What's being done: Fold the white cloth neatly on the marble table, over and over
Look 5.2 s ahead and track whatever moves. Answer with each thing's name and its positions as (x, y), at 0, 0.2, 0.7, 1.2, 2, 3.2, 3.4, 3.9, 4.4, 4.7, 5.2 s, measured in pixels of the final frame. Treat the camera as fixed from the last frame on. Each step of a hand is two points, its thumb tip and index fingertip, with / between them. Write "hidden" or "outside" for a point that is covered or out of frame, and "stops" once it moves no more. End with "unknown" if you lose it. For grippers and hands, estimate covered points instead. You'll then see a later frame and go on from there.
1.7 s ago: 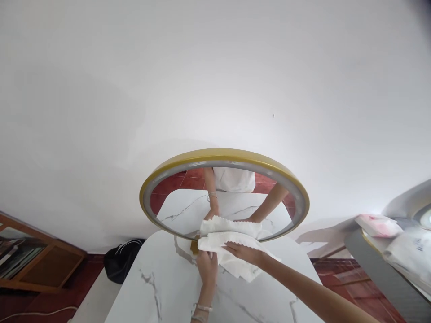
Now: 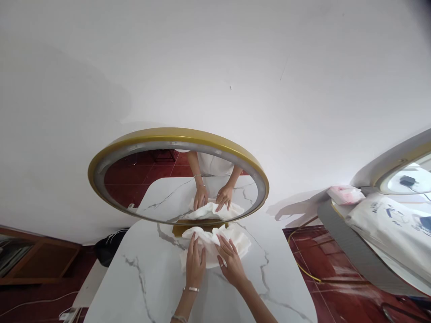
white cloth: (214, 246) (217, 264) (215, 281) (217, 296) (254, 299) (335, 275) (337, 317) outside (262, 294) (261, 287) (260, 273)
left hand: (203, 249)/(200, 236) (200, 266)/(202, 257) (215, 250)/(208, 235) (226, 260)/(220, 266) (263, 258)/(259, 262) (269, 267)/(260, 265) outside (233, 249)/(231, 251) (226, 248)/(226, 245) (227, 246)/(224, 234) (237, 243)/(233, 228)
right hand: (222, 257)/(212, 246) (231, 261)/(226, 257) (231, 255)/(225, 251) (240, 272)/(231, 263) (265, 254)/(263, 266) (411, 251)/(389, 236) outside/(426, 315) (333, 248)/(326, 243) (275, 269)/(267, 257) (274, 268)/(267, 253) (246, 251)/(244, 236)

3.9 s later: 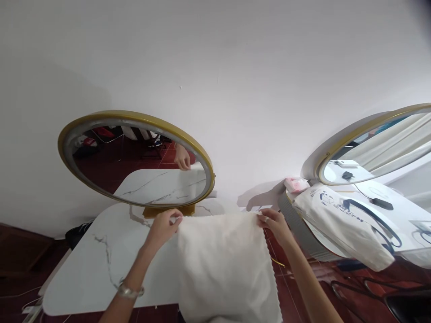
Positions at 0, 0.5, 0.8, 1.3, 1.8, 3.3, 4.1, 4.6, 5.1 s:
white cloth: (226, 267) (214, 262) (213, 256) (215, 246) (212, 234) (219, 244) (214, 261) (164, 263) (195, 258)
left hand: (182, 216)/(182, 219) (189, 227)/(190, 226) (189, 224)/(189, 216) (201, 224)/(197, 211) (204, 203)/(199, 204) (214, 261)/(218, 244) (193, 226)/(193, 221) (159, 271)/(159, 252) (191, 263)/(190, 244)
right hand: (258, 213)/(258, 214) (228, 242)/(224, 234) (227, 242)/(223, 230) (207, 230)/(206, 218) (208, 208)/(210, 199) (225, 263)/(227, 242) (224, 250)/(225, 232) (176, 255)/(176, 238) (202, 250)/(207, 236)

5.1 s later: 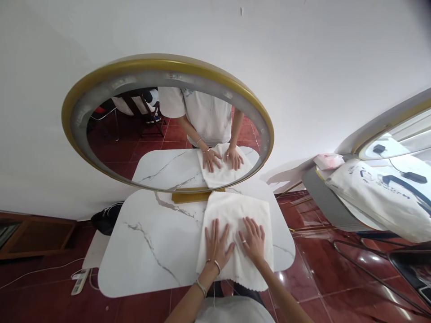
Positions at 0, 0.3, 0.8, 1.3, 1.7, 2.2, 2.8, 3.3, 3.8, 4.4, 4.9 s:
white cloth: (236, 238) (219, 241) (177, 242) (213, 231) (183, 255) (204, 250) (169, 237) (146, 226) (143, 265) (147, 242) (178, 258)
left hand: (231, 243)/(229, 225) (213, 246)/(209, 229) (173, 246)/(167, 233) (210, 238)/(205, 221) (176, 265)/(171, 248) (195, 223)/(199, 212) (162, 214)/(168, 203) (133, 208)/(138, 198) (135, 282)/(130, 259) (140, 243)/(139, 224) (170, 263)/(169, 242)
right hand: (241, 231)/(244, 217) (218, 222)/(221, 208) (172, 223)/(176, 206) (211, 212)/(218, 197) (169, 240)/(171, 221) (202, 229)/(210, 215) (169, 215)/(173, 201) (140, 205)/(144, 193) (144, 278)/(141, 257) (144, 248)/(145, 230) (174, 272)/(174, 252)

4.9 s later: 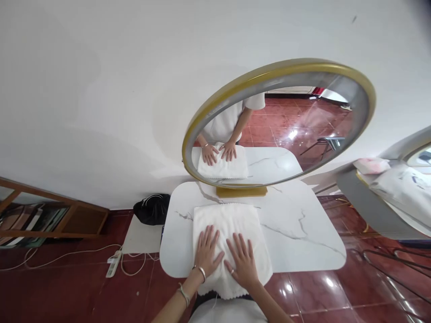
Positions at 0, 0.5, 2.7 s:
white cloth: (229, 247) (243, 234) (310, 163)
left hand: (221, 251)/(219, 231) (221, 199)/(220, 197) (346, 145)/(338, 144)
right hand: (226, 259)/(226, 240) (243, 231)/(241, 219) unknown

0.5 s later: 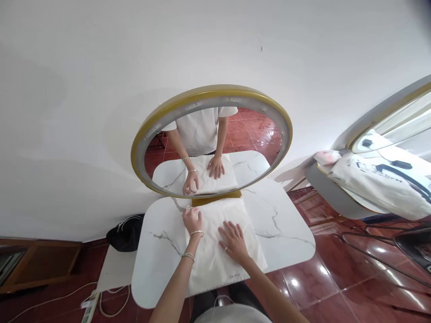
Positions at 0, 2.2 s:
white cloth: (222, 244) (263, 167)
left hand: (198, 211)/(197, 209) (288, 148)/(284, 147)

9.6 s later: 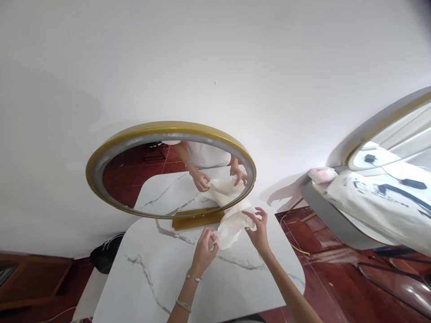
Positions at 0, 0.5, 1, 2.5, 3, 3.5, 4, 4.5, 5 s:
white cloth: (232, 224) (253, 258) (265, 252) (249, 235) (253, 238) (251, 234) (255, 254) (251, 227) (267, 268)
left hand: (213, 243)/(214, 244) (207, 261)/(203, 254) (223, 219)/(219, 213) (230, 203)/(226, 201) (242, 215)/(238, 204) (251, 205)/(255, 197) (246, 259)/(245, 241) (245, 230)/(239, 216) (276, 301)/(273, 277)
right hand: (245, 224)/(245, 212) (306, 257)/(299, 252) (280, 206)/(278, 206) (245, 204)/(246, 196) (254, 222)/(255, 209) (254, 206)/(252, 197) (270, 258)/(272, 238) (264, 223)/(255, 213) (282, 280)/(275, 262)

